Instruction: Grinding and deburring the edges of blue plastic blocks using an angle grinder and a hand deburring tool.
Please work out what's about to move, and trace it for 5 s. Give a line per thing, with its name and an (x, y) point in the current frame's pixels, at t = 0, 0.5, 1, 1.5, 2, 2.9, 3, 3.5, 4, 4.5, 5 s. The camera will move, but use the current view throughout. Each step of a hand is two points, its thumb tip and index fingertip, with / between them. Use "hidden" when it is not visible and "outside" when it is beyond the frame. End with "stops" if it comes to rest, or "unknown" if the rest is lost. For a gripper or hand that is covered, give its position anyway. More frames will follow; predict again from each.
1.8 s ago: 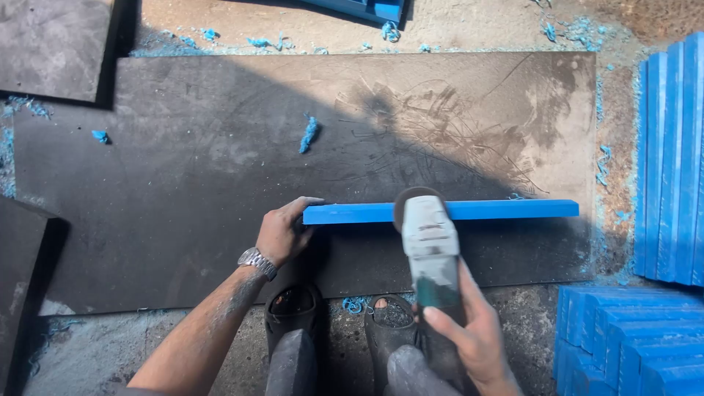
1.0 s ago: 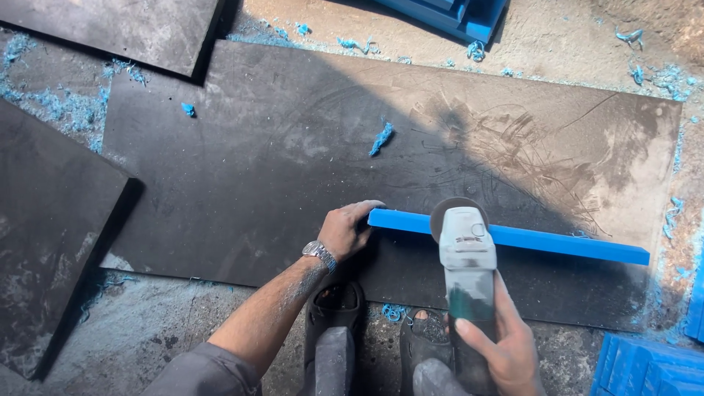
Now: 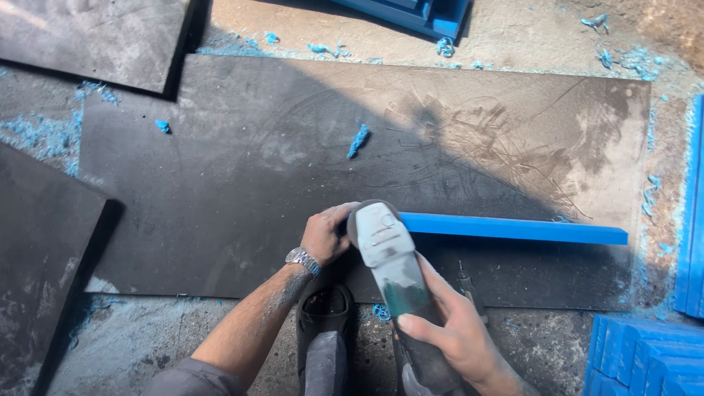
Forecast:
blue plastic block with two holes: (489, 227) (484, 228) (496, 225) (494, 224) (487, 223) (532, 159) (554, 166) outside outside outside outside
angle grinder: (398, 280) (559, 298) (472, 283) (597, 311) (553, 304) (660, 313) (657, 316) outside outside outside outside
left hand: (354, 232)/(360, 205) (355, 232)/(366, 205) (368, 229)/(377, 210) (370, 229)/(379, 208) (371, 227)/(386, 205) (411, 185)/(417, 149) (436, 192)/(442, 145) outside outside outside outside
right hand: (402, 319)/(409, 253) (559, 322)/(562, 280) (483, 326)/(480, 262) (600, 337)/(601, 294) (560, 342)/(553, 282) (657, 344)/(661, 294) (651, 350)/(659, 296) outside/(668, 377) outside outside outside

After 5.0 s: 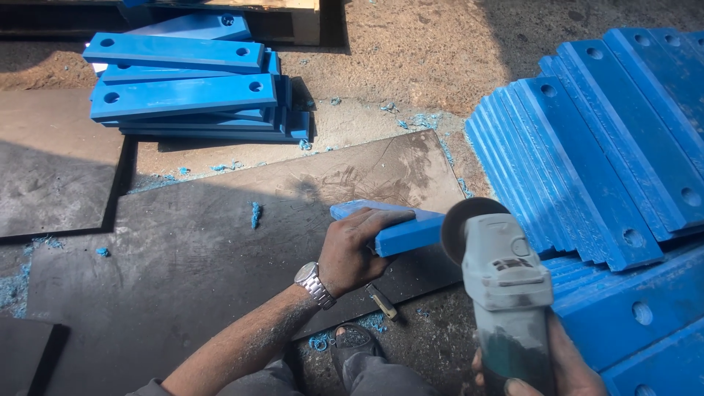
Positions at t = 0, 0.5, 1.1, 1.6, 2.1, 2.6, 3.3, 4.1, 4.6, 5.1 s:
blue plastic block with two holes: (396, 229) (387, 228) (391, 229) (393, 226) (399, 226) (405, 227) (366, 152) (311, 248) (311, 254) (312, 254)
angle grinder: (510, 314) (488, 322) (508, 317) (502, 330) (521, 346) (544, 341) (509, 310) (439, 267) (433, 259) (414, 261)
left hand: (394, 247)/(407, 211) (388, 248)/(404, 212) (389, 248)/(405, 213) (396, 251)/(407, 213) (401, 258)/(420, 223) (406, 260)/(427, 220) (336, 191)/(323, 167) (328, 246)/(333, 230) (287, 262)/(288, 252) (288, 262)/(287, 254)
right hand: (506, 373)/(514, 297) (524, 298)/(466, 317) (527, 323)/(485, 311) (539, 325)/(496, 309) (573, 301)/(518, 316) (593, 348)/(554, 313) (515, 327)/(487, 307) (424, 278)/(436, 266) (418, 270)/(434, 260) (396, 274)/(416, 261)

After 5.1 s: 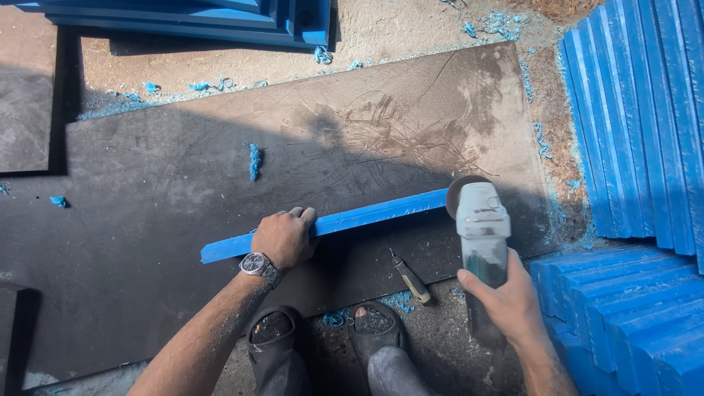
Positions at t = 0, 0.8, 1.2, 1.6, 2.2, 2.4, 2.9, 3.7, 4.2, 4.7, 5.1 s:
blue plastic block with two holes: (339, 221) (337, 223) (336, 224) (363, 225) (417, 210) (415, 210) (408, 212) (406, 213) (412, 211) stops
angle grinder: (484, 256) (447, 258) (499, 256) (522, 283) (486, 267) (480, 267) (435, 268) (426, 270) (352, 294) (339, 294) (385, 292)
left hand: (307, 233)/(306, 220) (309, 236)/(304, 221) (308, 235)/(302, 222) (251, 259)/(256, 237) (313, 255)/(322, 221) (310, 255)/(316, 223) (307, 257)/(310, 225) (308, 253)/(310, 228) stops
right hand: (460, 274)/(484, 251) (430, 282)/(450, 251) (475, 273)/(488, 253) (516, 302)/(511, 275) (473, 284)/(482, 259) (463, 282)/(479, 253) (418, 294)/(435, 255) (406, 297)/(422, 261) (341, 323)/(355, 269) (330, 325)/(345, 267) (377, 323)/(387, 271)

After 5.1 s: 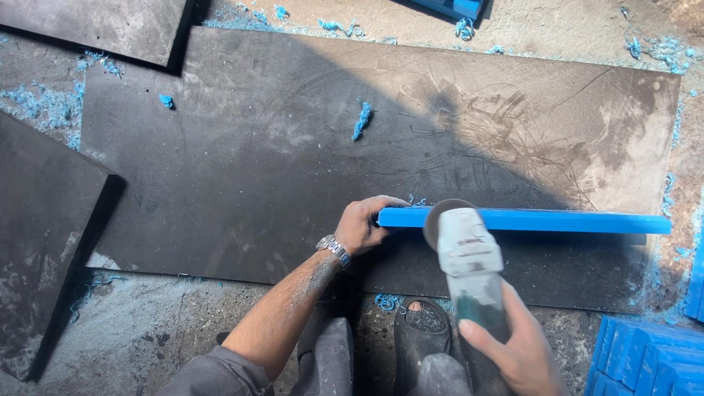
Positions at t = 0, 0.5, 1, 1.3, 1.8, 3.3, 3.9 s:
blue plastic block with two holes: (524, 220) (518, 217) (535, 213) (530, 215) (538, 212) outside (701, 312)
angle grinder: (475, 293) (518, 286) (546, 289) (581, 291) outside outside outside
left hand: (391, 224)/(406, 204) (389, 223)/(402, 201) (423, 225)/(437, 196) (424, 220)/(437, 200) (410, 223)/(426, 196) (635, 347)/outside (627, 333)/outside
right hand: (463, 321)/(478, 271) (517, 314)/(514, 281) (537, 319)/(547, 276) (575, 314)/(574, 277) outside/(697, 303) outside outside

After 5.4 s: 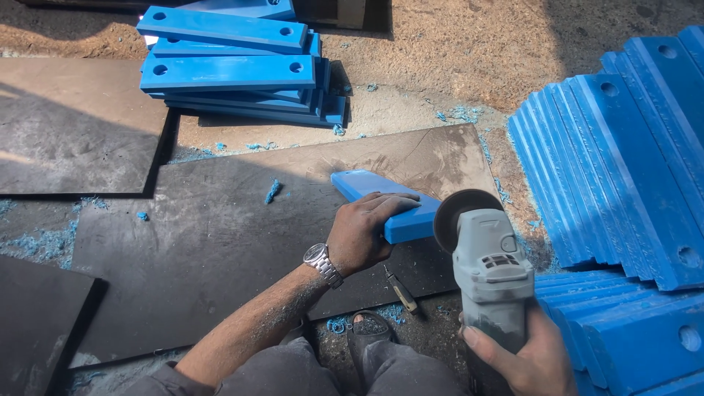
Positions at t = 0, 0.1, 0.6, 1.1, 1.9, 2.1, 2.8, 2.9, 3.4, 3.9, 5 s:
blue plastic block with two holes: (392, 204) (392, 203) (401, 204) (412, 210) (294, 245) (284, 251) (308, 265) (309, 264) (301, 261) stops
angle grinder: (495, 301) (483, 306) (530, 320) (526, 332) (459, 272) (445, 254) (446, 247) (446, 247) (434, 243) stops
hand deburring tool: (400, 290) (400, 290) (400, 290) (400, 290) (400, 290) (400, 290) (400, 290) (400, 290) (391, 289) (379, 237) (378, 235)
left hand: (400, 237)/(414, 204) (400, 237)/(414, 202) (399, 244)/(419, 210) (417, 249)/(442, 214) (229, 319)/(223, 305) (211, 304)/(209, 311) (234, 280)/(219, 270) (234, 282)/(215, 272) (250, 274)/(232, 249) (338, 276)/(329, 233) (339, 275)/(330, 233)
right hand: (465, 338)/(486, 290) (458, 339)/(481, 287) (510, 358)/(518, 308) (524, 373)/(520, 321) (453, 309)/(477, 274) (442, 297)/(471, 263) (444, 292)/(458, 258) (444, 292)/(459, 260) (388, 296)/(391, 277) (376, 242)/(378, 236) (377, 235)/(387, 232)

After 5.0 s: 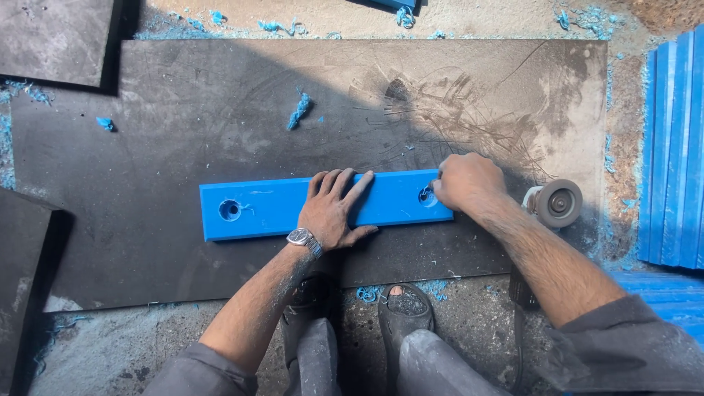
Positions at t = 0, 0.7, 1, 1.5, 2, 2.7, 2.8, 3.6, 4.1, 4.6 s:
blue plastic block with two holes: (328, 205) (395, 183) (428, 170) (429, 173) (425, 173) (426, 170) (431, 170) (433, 175) (420, 220) (314, 99)
hand deburring tool: (438, 187) (432, 270) (416, 226) (357, 189) (380, 199) (364, 178) (383, 181) (407, 257) (465, 254) (441, 130)
left hand: (375, 232)/(369, 171) (372, 220)/(354, 162) (352, 230)/(336, 168) (344, 234)/(328, 171) (348, 233)/(326, 170) (346, 231)/(326, 170) (346, 232)/(328, 170) (342, 199)/(347, 172) (343, 297)/(349, 228) (157, 189)/(135, 81)
right hand: (437, 188)/(449, 183) (429, 271)/(424, 260) (411, 238)/(408, 218) (357, 195)/(359, 188) (368, 202)/(380, 201) (359, 180)/(369, 171) (372, 183)/(384, 176) (405, 260)/(402, 261) (465, 228)/(454, 234) (447, 85)/(438, 101)

